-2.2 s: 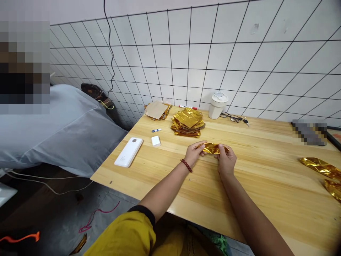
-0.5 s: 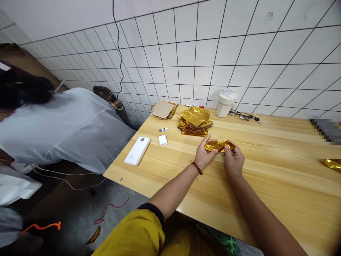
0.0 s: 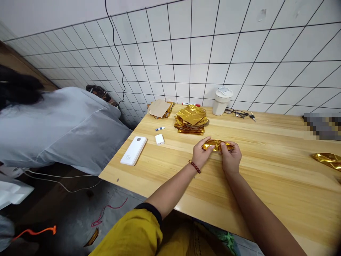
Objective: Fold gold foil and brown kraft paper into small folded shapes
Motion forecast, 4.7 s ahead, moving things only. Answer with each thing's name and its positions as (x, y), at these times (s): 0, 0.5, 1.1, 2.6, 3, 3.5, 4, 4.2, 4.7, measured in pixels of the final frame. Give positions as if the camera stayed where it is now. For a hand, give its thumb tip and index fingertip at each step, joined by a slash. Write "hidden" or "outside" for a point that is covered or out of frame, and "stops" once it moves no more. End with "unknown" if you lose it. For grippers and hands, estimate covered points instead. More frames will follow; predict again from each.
folded gold foil ingot: (217, 145) (216, 144) (213, 144) (217, 146) (220, 148) (213, 143) stops
left hand: (215, 145)/(211, 137) (214, 144)/(205, 133) (214, 144)/(208, 137) (214, 146)/(212, 144) (219, 152)/(217, 144) (213, 145)/(205, 133) (208, 140)/(206, 139) (210, 144)/(206, 136) (211, 146)/(209, 141)

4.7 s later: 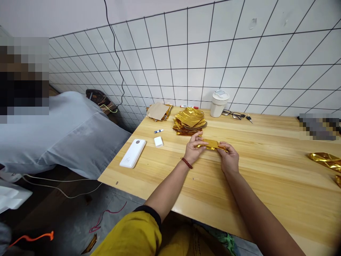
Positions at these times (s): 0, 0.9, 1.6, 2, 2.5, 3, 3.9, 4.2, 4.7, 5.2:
folded gold foil ingot: (211, 144) (205, 146) (202, 146) (210, 146) (210, 145) (211, 146) (212, 146) (215, 146) (213, 146) (209, 144)
left hand: (209, 147)/(207, 143) (208, 148)/(203, 138) (208, 148)/(202, 139) (205, 144)/(204, 141) (202, 142)/(204, 138) (203, 141)/(205, 137) (207, 142)/(204, 137) (214, 148)/(210, 139) (204, 141)/(205, 136) (198, 138)/(199, 135)
right hand: (217, 148)/(220, 146) (210, 150)/(210, 145) (211, 149)/(210, 147) (213, 147)/(217, 141) (220, 144)/(215, 144) (221, 143)/(214, 146) (223, 143)/(218, 145) (225, 142)/(220, 146) (226, 142)/(217, 143) (217, 145)/(219, 142)

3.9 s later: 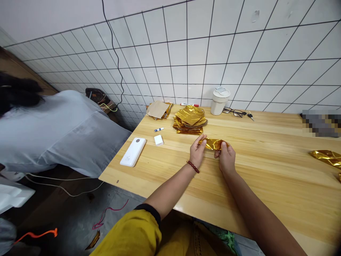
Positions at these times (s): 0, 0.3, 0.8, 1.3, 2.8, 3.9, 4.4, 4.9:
folded gold foil ingot: (213, 144) (215, 144) (214, 144) (210, 142) (215, 143) outside stops
left hand: (207, 141)/(204, 135) (214, 146)/(211, 137) (204, 139)/(205, 135) (199, 136)/(199, 133) (207, 142)/(202, 132) (208, 142)/(202, 134) (208, 142)/(203, 136) unknown
right hand: (223, 141)/(218, 143) (225, 140)/(221, 144) (227, 140)/(218, 141) (218, 143)/(219, 141) (220, 144)/(221, 141) outside (247, 151)/(244, 150) (229, 141)/(227, 142)

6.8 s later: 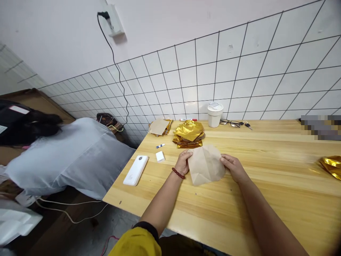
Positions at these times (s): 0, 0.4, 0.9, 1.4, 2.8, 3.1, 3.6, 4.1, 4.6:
gold foil sheet with kraft paper back: (206, 164) (208, 159) (209, 157) (208, 151) (207, 160) (210, 160) (205, 168) stops
left hand: (193, 153)/(191, 155) (202, 162)/(203, 157) (203, 161)/(202, 157) (198, 157)/(190, 144) (202, 158)/(201, 153) (201, 164)/(201, 161) (196, 178)/(201, 169) (195, 171)/(196, 161) (194, 166)/(197, 162)
right hand: (220, 158)/(214, 158) (219, 156)/(218, 155) (220, 155)/(220, 153) (219, 157)/(220, 155) (218, 160)/(218, 153) (222, 161)/(221, 159) (217, 178)/(215, 173) (219, 170)/(218, 163) (219, 169)/(217, 159)

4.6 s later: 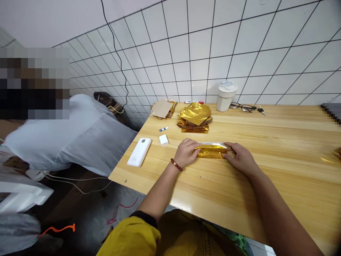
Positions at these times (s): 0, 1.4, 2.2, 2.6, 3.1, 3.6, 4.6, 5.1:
gold foil sheet with kraft paper back: (212, 150) (211, 149) (211, 150) (212, 150) (210, 151) (212, 153) (214, 153) (217, 160)
left hand: (200, 150)/(203, 146) (197, 152)/(199, 139) (199, 152)/(201, 151) (194, 156)/(202, 155) (201, 152)/(197, 141) (201, 155)/(196, 152) (205, 154)/(203, 152) (206, 156)/(203, 145)
right hand: (224, 154)/(223, 144) (223, 151)/(223, 146) (227, 151)/(225, 149) (230, 152)/(225, 152) (221, 152)/(224, 151) (221, 152)/(225, 142) (225, 150)/(227, 139) (227, 159)/(225, 154)

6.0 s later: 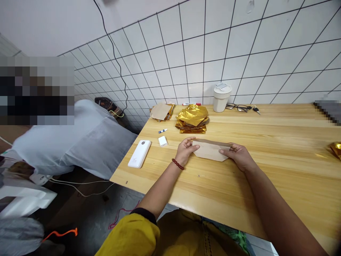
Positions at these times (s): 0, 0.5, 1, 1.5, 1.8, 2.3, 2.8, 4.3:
gold foil sheet with kraft paper back: (211, 150) (216, 141) (212, 143) (210, 143) (210, 143) (210, 144) (210, 143) (214, 141)
left hand: (200, 147)/(195, 139) (210, 140)/(211, 137) (209, 141)/(210, 138) (208, 139)/(209, 137) (207, 139)/(208, 138) (211, 140)/(210, 140) (208, 139)/(209, 138) (212, 141)/(212, 138)
right hand: (221, 152)/(220, 146) (223, 145)/(225, 138) (225, 147)/(221, 143) (219, 152)/(215, 148) (228, 144)/(228, 142) (224, 145)/(223, 145) (224, 146)/(224, 141) (225, 144)/(226, 138)

